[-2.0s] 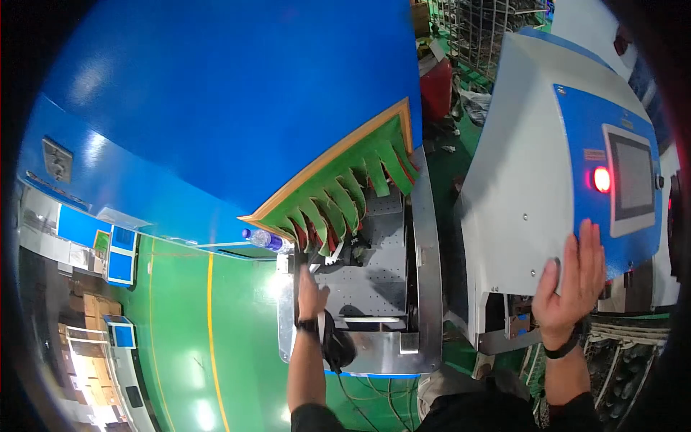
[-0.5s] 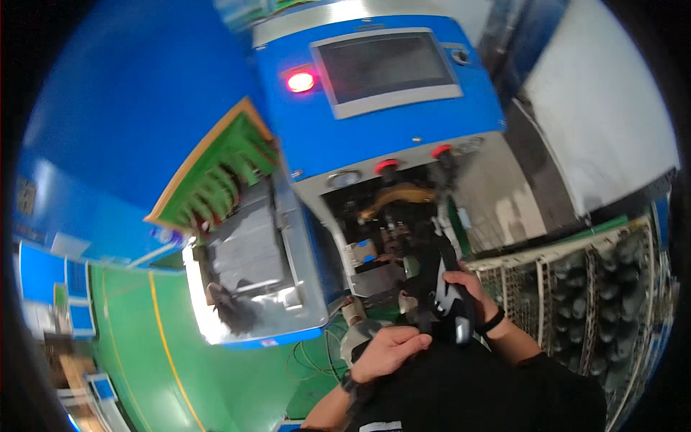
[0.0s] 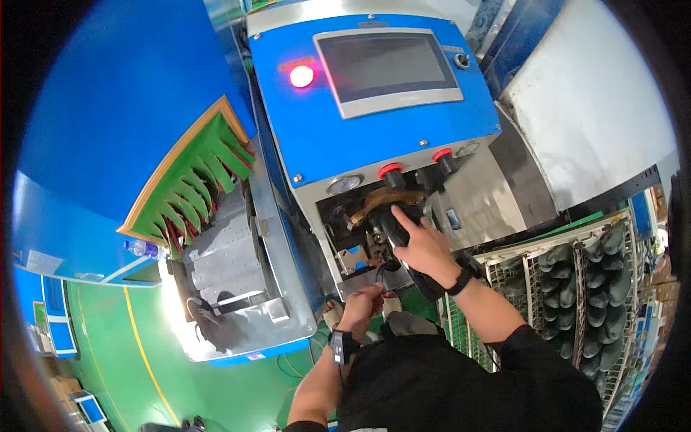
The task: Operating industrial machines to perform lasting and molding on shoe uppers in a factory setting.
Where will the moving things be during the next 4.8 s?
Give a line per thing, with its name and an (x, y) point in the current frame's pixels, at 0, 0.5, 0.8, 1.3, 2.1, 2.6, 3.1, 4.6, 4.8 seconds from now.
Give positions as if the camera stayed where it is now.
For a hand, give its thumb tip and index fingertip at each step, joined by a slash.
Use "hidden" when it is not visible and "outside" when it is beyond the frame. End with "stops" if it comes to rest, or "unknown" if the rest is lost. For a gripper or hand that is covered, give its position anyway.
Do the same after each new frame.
black and white sneaker: (214, 325) (214, 325) (214, 325) (214, 325) (214, 325) (200, 322) outside hidden hidden
black and white sneaker: (408, 246) (407, 232) (415, 257) (371, 327) (336, 350) (227, 311) (289, 427) hidden hidden
left hand: (379, 284)/(382, 294) (364, 287)/(374, 291) (384, 284)/(398, 293) (381, 322)/(387, 318) (325, 361)/(320, 349) (242, 339)/(233, 339) outside (219, 181)/(211, 178) (243, 197)/(230, 198)
right hand: (402, 246)/(403, 206) (397, 228)/(409, 193) (412, 279)/(426, 245) (391, 268)/(391, 251) (506, 309)/(504, 308) (430, 291)/(429, 281) (390, 274)/(386, 266) (318, 219)/(341, 158) (325, 209)/(345, 157)

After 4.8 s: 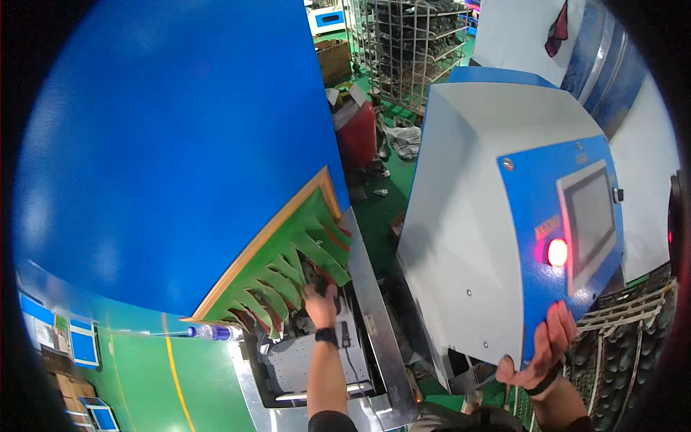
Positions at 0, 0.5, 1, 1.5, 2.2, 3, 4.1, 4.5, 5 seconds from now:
black and white sneaker: (318, 283) (428, 428) (555, 400) (557, 369) (524, 338) (518, 428) outside (315, 423) (321, 428)
black and white sneaker: hidden hidden hidden hidden hidden hidden hidden (329, 421) (287, 350)
left hand: (332, 287)/(315, 286) (391, 417)/(362, 406) (495, 394)/(473, 394) (484, 387)/(487, 393) (451, 398)/(445, 401) (492, 412)/(495, 407) outside outside (289, 354)/(275, 355)
right hand: (506, 363)/(541, 322) (465, 428)/(491, 375) (528, 406)/(546, 343) (554, 363)/(553, 325) (504, 346)/(519, 311) (520, 394)/(522, 359) (559, 379)/(559, 378) (522, 363)/(546, 327) (499, 344)/(521, 309)

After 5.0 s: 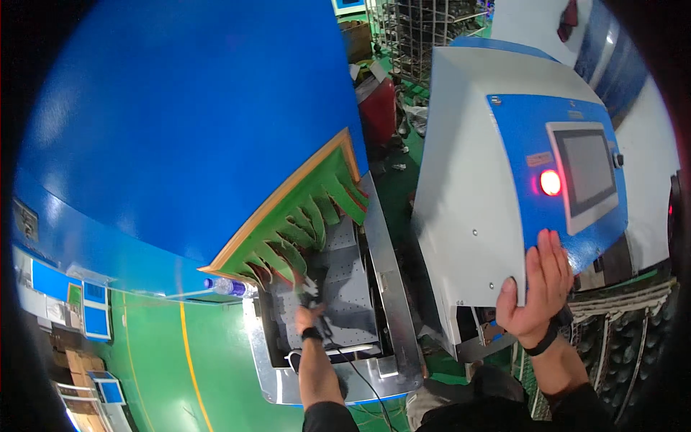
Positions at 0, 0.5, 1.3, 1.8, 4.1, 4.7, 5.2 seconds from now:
black and white sneaker: (333, 381) (333, 381) (333, 381) (333, 381) (333, 381) (333, 381) (336, 431)
black and white sneaker: (307, 289) (519, 405) (575, 332) (539, 315) hidden outside outside
left hand: (306, 314)/(292, 314) (460, 397)/(458, 388) (500, 355)/(499, 368) (483, 338)/(486, 346) (486, 391)/(489, 380) (371, 407)/(360, 399) outside
right hand: (506, 283)/(524, 245) (488, 367)/(478, 333) (545, 322)/(554, 281) (519, 305)/(533, 271) (530, 405)/(532, 409) (543, 366)/(542, 361) (510, 335)/(508, 326)

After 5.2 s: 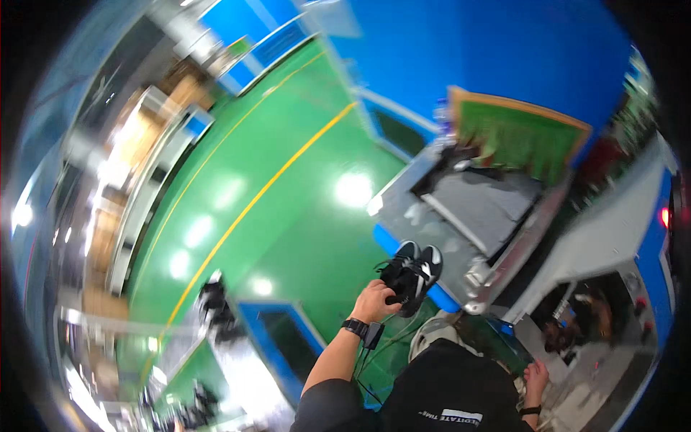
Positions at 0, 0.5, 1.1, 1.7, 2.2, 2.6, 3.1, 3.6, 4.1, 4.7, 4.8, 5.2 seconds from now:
black and white sneaker: (399, 269) (213, 389) hidden hidden hidden hidden hidden hidden hidden hidden hidden hidden
black and white sneaker: (419, 280) (227, 389) hidden hidden hidden hidden hidden hidden hidden hidden hidden hidden
black and white sneaker: hidden hidden (470, 168) (506, 203) (546, 359) (543, 398) (586, 364) (579, 350) (556, 383) (568, 374) (577, 359) (572, 344)
green shoe last: hidden hidden hidden hidden (531, 324) (535, 361) (542, 359) (549, 356) (557, 353) hidden hidden hidden
left hand: (397, 306)/(390, 297) (214, 403)/(212, 404) (444, 214)/(440, 193) (488, 219)/(491, 225) (523, 367)/(532, 341) (520, 387)/(518, 370) (553, 354)/(542, 360) (540, 342)/(537, 346) (548, 372)/(546, 371) (524, 367)/(532, 365) (535, 362)/(543, 359) (530, 347)/(536, 343)
right hand: (532, 364)/(535, 359) (514, 346)/(514, 340) (626, 255)/(641, 240) (614, 261)/(628, 249) (546, 354)/(542, 340) (548, 392)/(541, 387) (578, 364)/(605, 346) (571, 342)/(602, 325) (559, 377)/(557, 363) (572, 371)/(593, 357) (578, 354)/(607, 338) (578, 332)/(602, 313)

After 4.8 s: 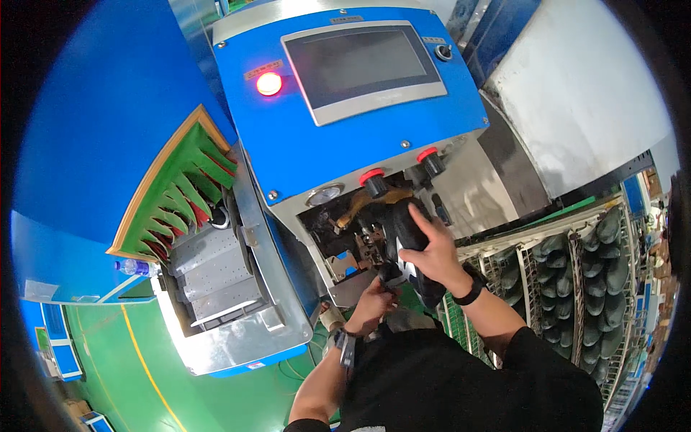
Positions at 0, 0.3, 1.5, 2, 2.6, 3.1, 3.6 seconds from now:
black and white sneaker: (413, 251) (396, 244) (363, 331) (410, 337) (280, 338) (225, 330) (225, 330)
black and white sneaker: (219, 216) (219, 216) (219, 216) (219, 216) (219, 216) (219, 216) (204, 249)
left hand: (390, 297)/(394, 282) (375, 289)/(377, 276) (347, 319)/(358, 315) (398, 352)/(393, 338) (265, 364)/(263, 356) (232, 288)/(222, 287) (224, 270)/(229, 269)
right hand: (406, 253)/(412, 206) (384, 237)/(381, 197) (392, 286)/(399, 250) (466, 340)/(471, 340) (483, 320)/(485, 316) (290, 199)/(301, 158) (285, 216)/(298, 172)

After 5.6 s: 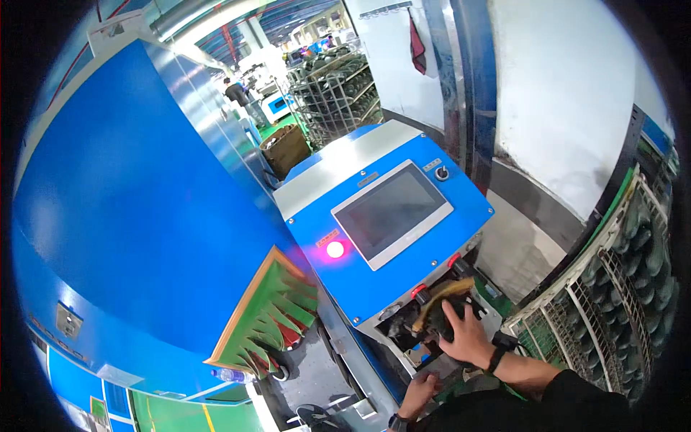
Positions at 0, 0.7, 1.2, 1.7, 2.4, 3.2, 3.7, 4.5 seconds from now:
black and white sneaker: (322, 419) hidden hidden hidden outside hidden hidden hidden
black and white sneaker: (451, 324) (585, 380) (620, 365) (505, 403) outside hidden hidden hidden
black and white sneaker: hidden hidden hidden hidden (298, 347) (298, 347) (298, 347) (360, 389)
left hand: (433, 374)/(438, 375) (454, 401)/(456, 397) (498, 396)/(487, 392) outside/(372, 431) outside unknown
right hand: (443, 340)/(449, 304) (476, 377)/(482, 348) (582, 409)/(590, 407) (581, 389)/(585, 388) (491, 363)/(488, 353) (454, 371)/(445, 366) (362, 318)/(347, 291) (377, 386)/(378, 347)

